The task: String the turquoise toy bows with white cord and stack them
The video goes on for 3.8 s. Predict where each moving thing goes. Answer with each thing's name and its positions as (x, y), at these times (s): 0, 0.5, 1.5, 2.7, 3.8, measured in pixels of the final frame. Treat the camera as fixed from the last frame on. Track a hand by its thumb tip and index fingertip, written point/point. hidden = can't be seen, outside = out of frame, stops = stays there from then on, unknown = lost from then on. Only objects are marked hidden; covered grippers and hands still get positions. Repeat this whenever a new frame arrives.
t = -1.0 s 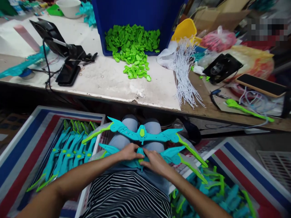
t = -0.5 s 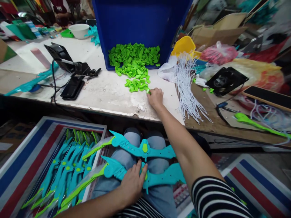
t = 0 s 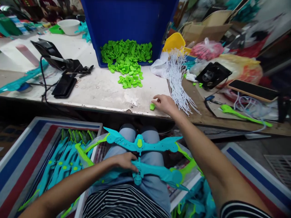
turquoise toy bow with green tips: (138, 169) (135, 171) (136, 169) (132, 164) (131, 167)
small green plastic cap: (152, 107) (139, 165) hidden hidden hidden
white cord: hidden hidden hidden (192, 108) (201, 147)
white cord: hidden hidden hidden (188, 104) (193, 135)
left hand: (138, 172)/(135, 168) (140, 166)/(134, 167) (137, 172)/(133, 166) (124, 171)/(137, 172) (185, 196)/(186, 199)
right hand: (152, 102)/(152, 100) (139, 168)/(136, 161) (134, 173)/(136, 159) (187, 110)/(185, 110) (209, 200)/(206, 198)

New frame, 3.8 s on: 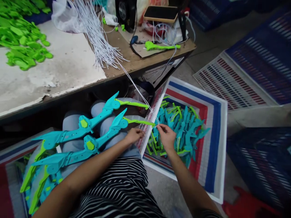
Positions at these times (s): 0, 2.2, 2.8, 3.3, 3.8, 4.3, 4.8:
turquoise toy bow with green tips: (84, 125) (84, 125) (84, 125) (84, 125) (84, 125) (82, 117) (73, 124)
white cord: (139, 92) (120, 141) stops
white cord: (134, 85) (140, 93) (147, 81) (149, 80) (144, 84) (125, 112) (89, 126)
right hand: (157, 125)/(157, 125) (159, 120)/(161, 122) (149, 108)/(150, 110) (147, 106)/(149, 109) (146, 109)/(146, 109) (145, 111)/(151, 99) (126, 107)/(125, 101)

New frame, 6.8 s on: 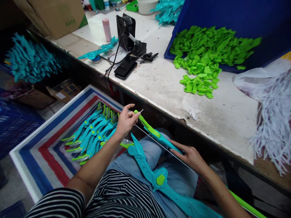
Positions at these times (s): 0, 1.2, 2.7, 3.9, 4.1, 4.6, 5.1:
turquoise toy bow with green tips: (186, 156) (172, 152) (192, 165) (183, 160) stops
turquoise toy bow with green tips: (160, 180) (160, 180) (160, 180) (160, 180) (155, 174) (153, 184) (157, 196)
white cord: hidden hidden hidden hidden hidden (117, 155) (123, 178)
white cord: (169, 152) (147, 107) (142, 109) (160, 189) stops
left hand: (142, 112)/(138, 109) (139, 117)/(145, 118) (142, 110)/(146, 109) (116, 154)/(112, 161) (120, 168)/(116, 175) (116, 161)/(116, 165) (112, 138)/(114, 138)
right hand: (171, 149)/(167, 140) (175, 85)/(178, 89) (145, 107)/(142, 108) (127, 135)/(123, 133) (113, 147)/(112, 136) (115, 150)/(113, 142) (125, 150)/(122, 140)

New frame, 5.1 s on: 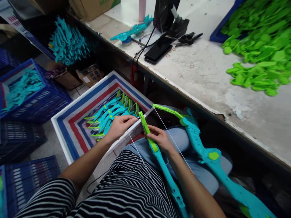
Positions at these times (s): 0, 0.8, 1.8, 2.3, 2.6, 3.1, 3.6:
turquoise toy bow with green tips: (172, 185) (171, 184) (173, 184) (177, 189) (178, 191) (178, 193) (175, 194)
white cord: (142, 159) (145, 157) (163, 178) (163, 174) (165, 174) (165, 172) (162, 174)
left hand: (139, 119)/(139, 121) (145, 118)/(143, 114) (146, 110)/(145, 112) (149, 108)/(144, 110) (154, 111)/(147, 113) (149, 113)/(151, 114) (149, 116)/(152, 118)
right hand: (147, 135)/(145, 125) (147, 118)/(145, 112) (144, 118)/(141, 119) (147, 113)/(144, 114) (150, 110)/(144, 104) (151, 110)/(146, 111) (154, 115)/(150, 117)

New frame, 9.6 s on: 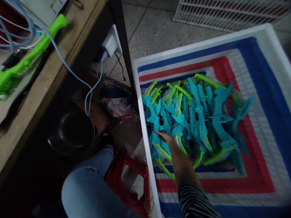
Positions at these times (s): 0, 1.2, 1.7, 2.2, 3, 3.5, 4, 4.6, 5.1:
bunch of turquoise toy bows: (159, 121) hidden hidden outside outside outside outside outside outside
right hand: (158, 132)/(157, 130) outside/(228, 183) unknown

